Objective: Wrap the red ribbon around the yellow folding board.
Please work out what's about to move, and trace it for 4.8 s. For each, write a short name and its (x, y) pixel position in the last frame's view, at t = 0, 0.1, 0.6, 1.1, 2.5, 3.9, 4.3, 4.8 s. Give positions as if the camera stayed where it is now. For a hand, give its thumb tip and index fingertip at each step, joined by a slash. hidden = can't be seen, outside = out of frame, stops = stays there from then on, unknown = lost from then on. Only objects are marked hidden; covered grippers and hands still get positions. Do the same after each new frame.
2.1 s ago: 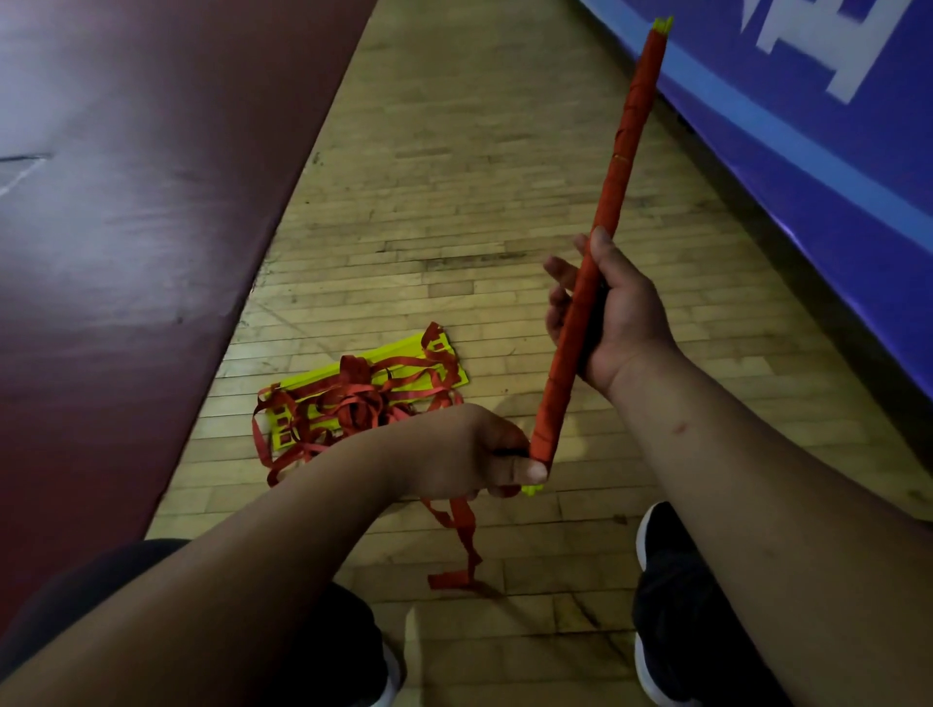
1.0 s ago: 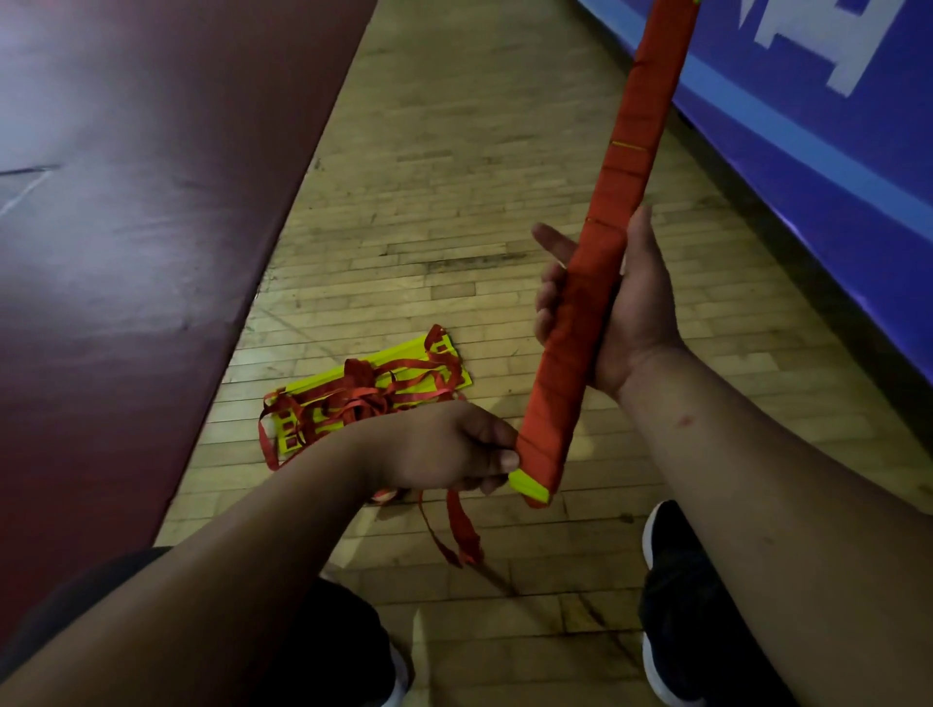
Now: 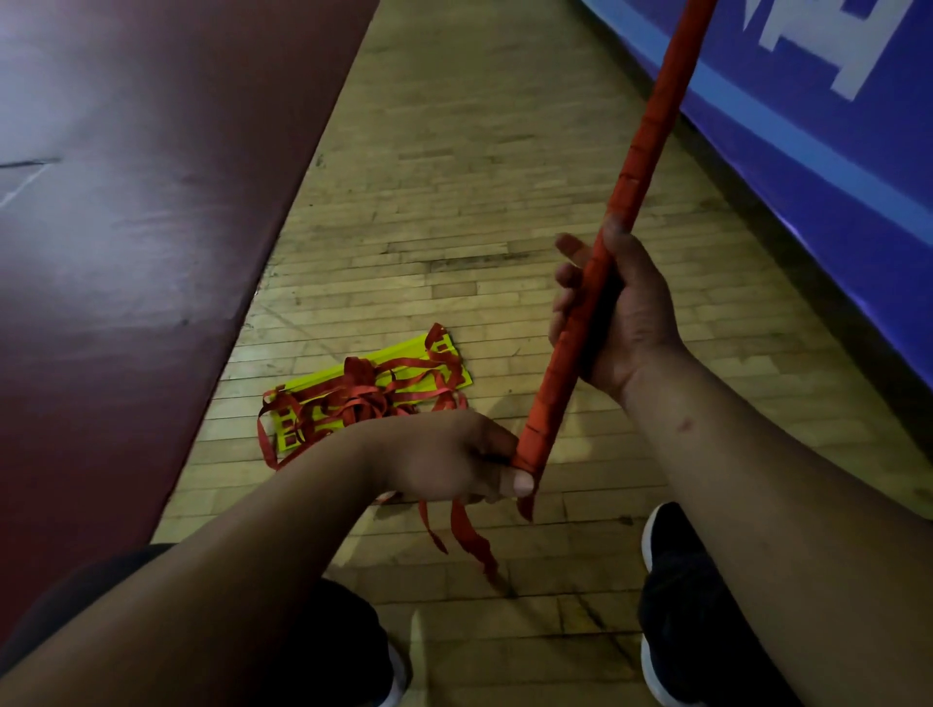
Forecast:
folded yellow board wrapped in red ribbon: (608, 251) (604, 253) (583, 250) (584, 264) (578, 277) (578, 296) (566, 284) (566, 295)
left hand: (529, 478)/(515, 490) (522, 487)/(509, 497) (518, 482)/(506, 481) (555, 479)/(499, 484) (512, 470)/(519, 479) (557, 487)/(538, 503) (525, 483)/(521, 483) (547, 479)/(525, 485)
right hand: (602, 227)/(555, 248) (591, 229)/(543, 239) (533, 255)/(529, 262) (545, 271)/(544, 272) (556, 256)/(553, 264) (571, 246)/(542, 259) (541, 259)/(540, 265) (537, 269)/(543, 269)

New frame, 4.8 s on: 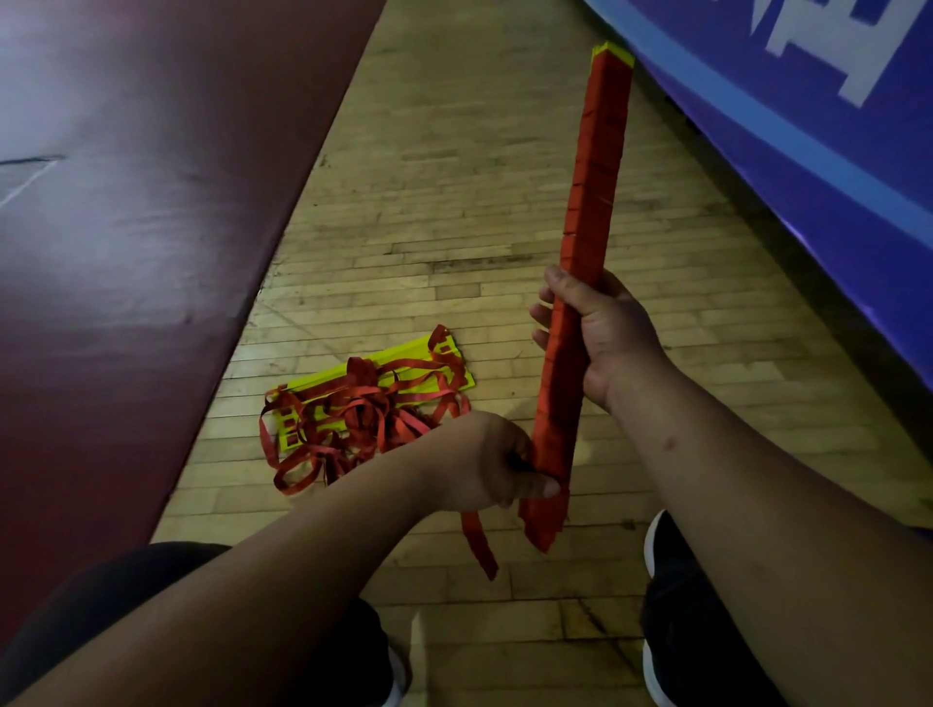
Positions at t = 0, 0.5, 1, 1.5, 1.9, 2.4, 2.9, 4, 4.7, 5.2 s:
folded yellow board wrapped in red ribbon: (574, 299) (567, 309) (568, 311) (555, 316) (566, 318) (566, 308) (566, 306) (560, 329) (550, 318) (555, 330)
left hand: (553, 483)/(531, 489) (543, 498)/(531, 502) (566, 489)/(522, 494) (539, 512)/(545, 515) (528, 496)/(521, 515) (531, 480)/(508, 499) (542, 480)/(506, 492) (519, 493)/(508, 501) (531, 480)/(488, 474) (545, 512)/(530, 516)
right hand: (545, 272)/(550, 272) (537, 292)/(521, 274) (528, 287)/(535, 278) (544, 269)/(511, 281) (543, 276)/(526, 279) (535, 274)/(537, 276) (554, 272)/(547, 279) (532, 276)/(531, 278) (543, 297)/(537, 281) (554, 263)/(518, 278)

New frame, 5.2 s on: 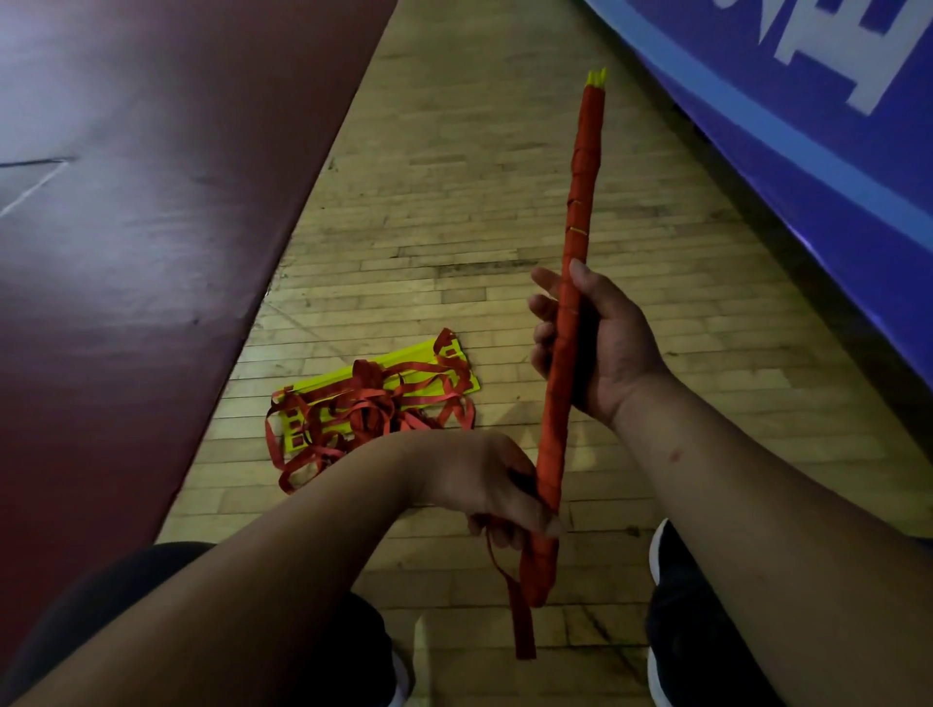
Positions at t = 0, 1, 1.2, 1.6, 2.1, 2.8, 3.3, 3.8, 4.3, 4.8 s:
folded yellow board wrapped in red ribbon: (566, 335) (566, 324) (567, 326) (560, 336) (571, 331) (573, 327) (585, 347) (586, 343) (586, 332) (581, 336)
left hand: (555, 518)/(539, 521) (519, 495)/(499, 503) (527, 498)/(508, 502) (532, 515)/(511, 509) (535, 501)/(521, 498) (542, 494)/(494, 473) (552, 510)/(549, 514) (538, 493)/(548, 494) (527, 485)/(503, 487) (543, 490)/(512, 491)
right hand: (566, 269)/(529, 283) (542, 290)/(545, 283) (543, 288)/(547, 283) (538, 290)/(542, 286) (550, 283)/(554, 279) (563, 314)/(569, 285) (595, 257)/(541, 272) (571, 270)/(562, 274) (562, 278)/(568, 275) (560, 276)/(562, 274)

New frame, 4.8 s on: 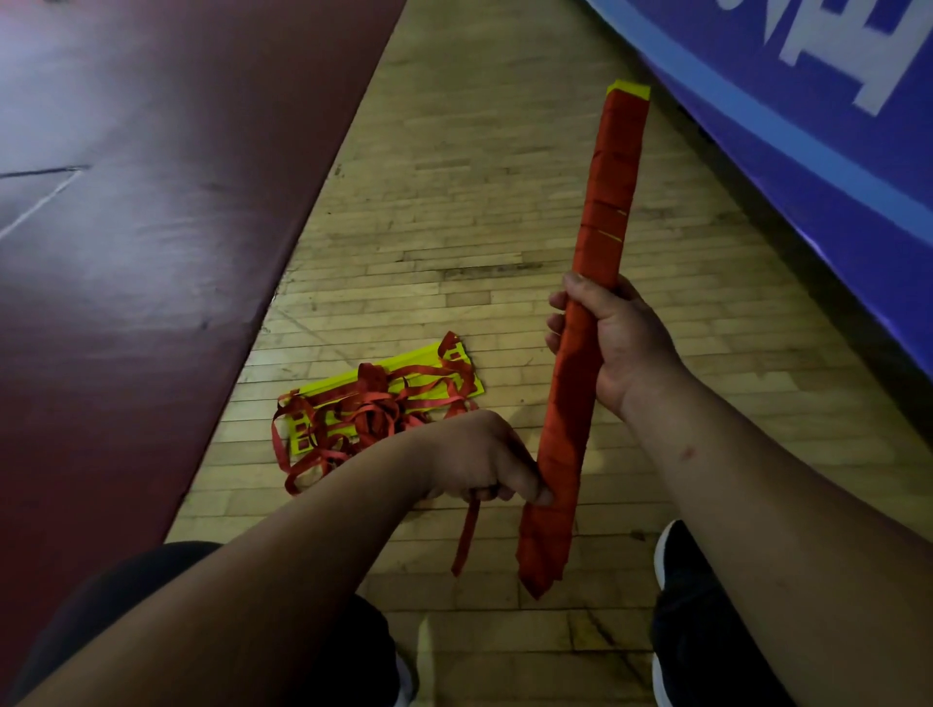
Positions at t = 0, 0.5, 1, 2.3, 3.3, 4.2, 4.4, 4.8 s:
folded yellow board wrapped in red ribbon: (582, 340) (574, 329) (573, 349) (564, 326) (554, 366) (563, 339) stops
left hand: (544, 493)/(514, 494) (560, 495)/(505, 485) (565, 509)/(549, 514) (541, 489)/(531, 477) (554, 487)/(549, 487) (507, 464)/(515, 471) (512, 464)/(516, 469) (544, 462)/(517, 457)
right hand: (560, 280)/(563, 278) (554, 293)/(563, 282) (578, 263)/(526, 284) (541, 289)/(544, 292) (559, 284)/(521, 299) (539, 307)/(552, 296) (540, 306)/(556, 295) (562, 319)/(577, 282)

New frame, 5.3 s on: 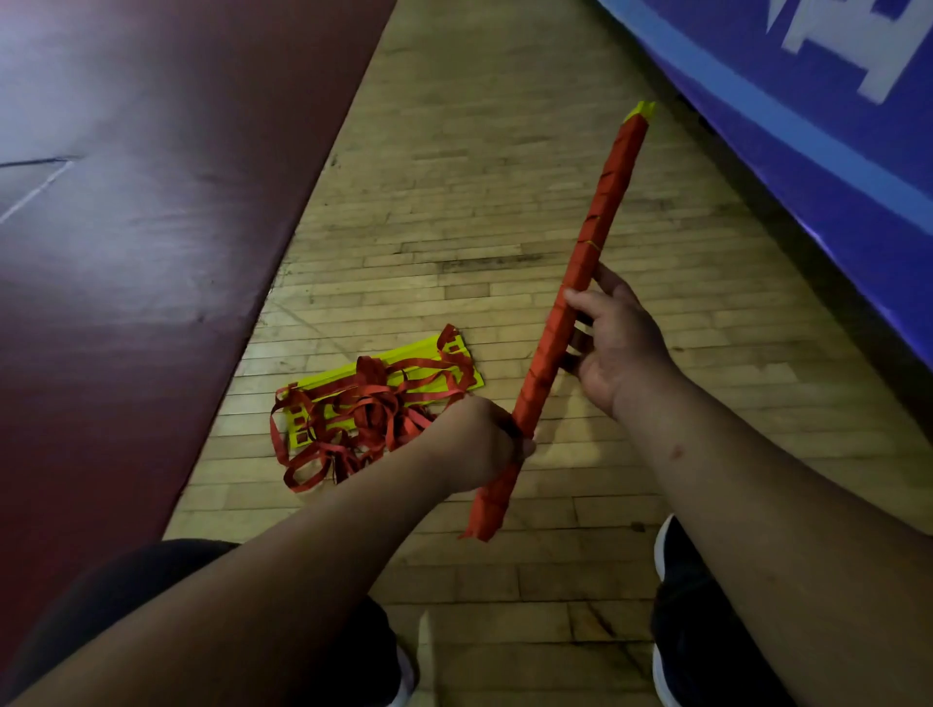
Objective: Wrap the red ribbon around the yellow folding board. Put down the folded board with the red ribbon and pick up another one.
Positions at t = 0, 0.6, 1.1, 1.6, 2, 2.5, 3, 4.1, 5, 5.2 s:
folded yellow board wrapped in red ribbon: (560, 324) (549, 343) (525, 428) (525, 464) (521, 466) (516, 475) stops
yellow folding board with loose red ribbon: (379, 392) (379, 392) (379, 392) (379, 392) (379, 392) (381, 387) (385, 382) (388, 400) (404, 414) (423, 391)
left hand: (530, 438)/(520, 440) (518, 425)/(522, 415) (504, 482)/(499, 473) (509, 507)/(498, 506) (499, 467)/(483, 468) (460, 407)/(463, 399) (417, 519)/(423, 522) (448, 486)/(446, 478) (436, 484)/(437, 490) (429, 450)/(433, 452)
right hand: (569, 293)/(580, 265) (544, 318)/(550, 316) (523, 417)/(522, 414) (522, 446)/(533, 452) (517, 444)/(537, 438) (513, 408)/(513, 403) (496, 423)/(496, 427) (475, 415)/(482, 406) (454, 431)/(458, 421) (465, 411)/(474, 402)

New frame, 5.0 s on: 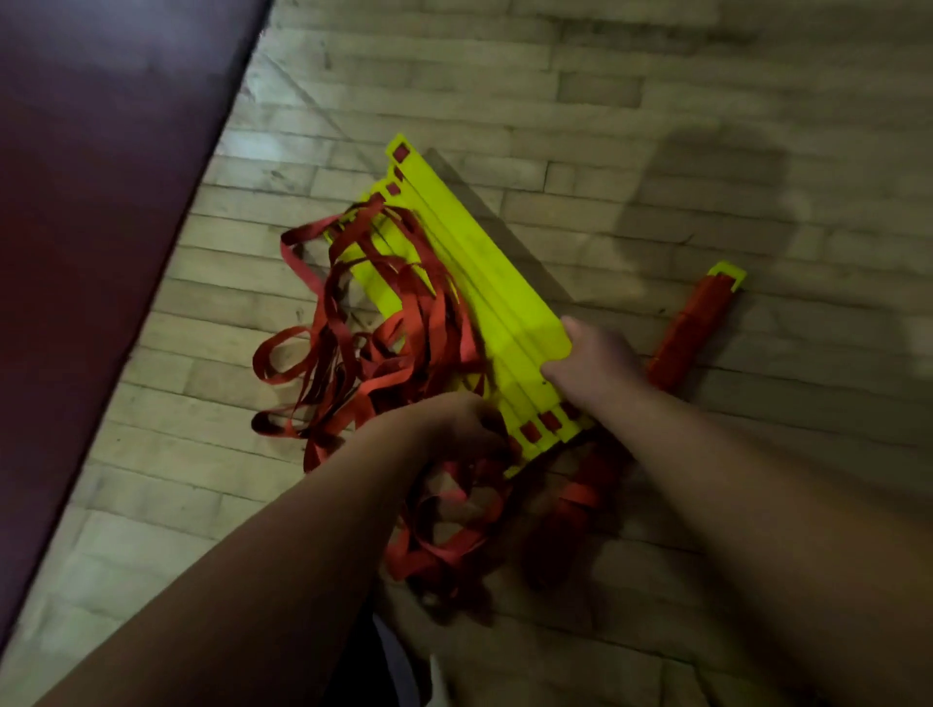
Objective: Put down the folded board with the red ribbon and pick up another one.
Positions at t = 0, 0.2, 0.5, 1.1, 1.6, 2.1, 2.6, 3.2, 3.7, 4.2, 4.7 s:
yellow folding board with loose red ribbon: (459, 306) (503, 282) (598, 143) hidden hidden hidden hidden hidden hidden outside outside
left hand: (498, 447)/(497, 451) (502, 406)/(505, 404) (559, 351)/(552, 384) unknown
right hand: (545, 368)/(554, 350) (592, 360)/(609, 341) (831, 320)/(823, 248) unknown

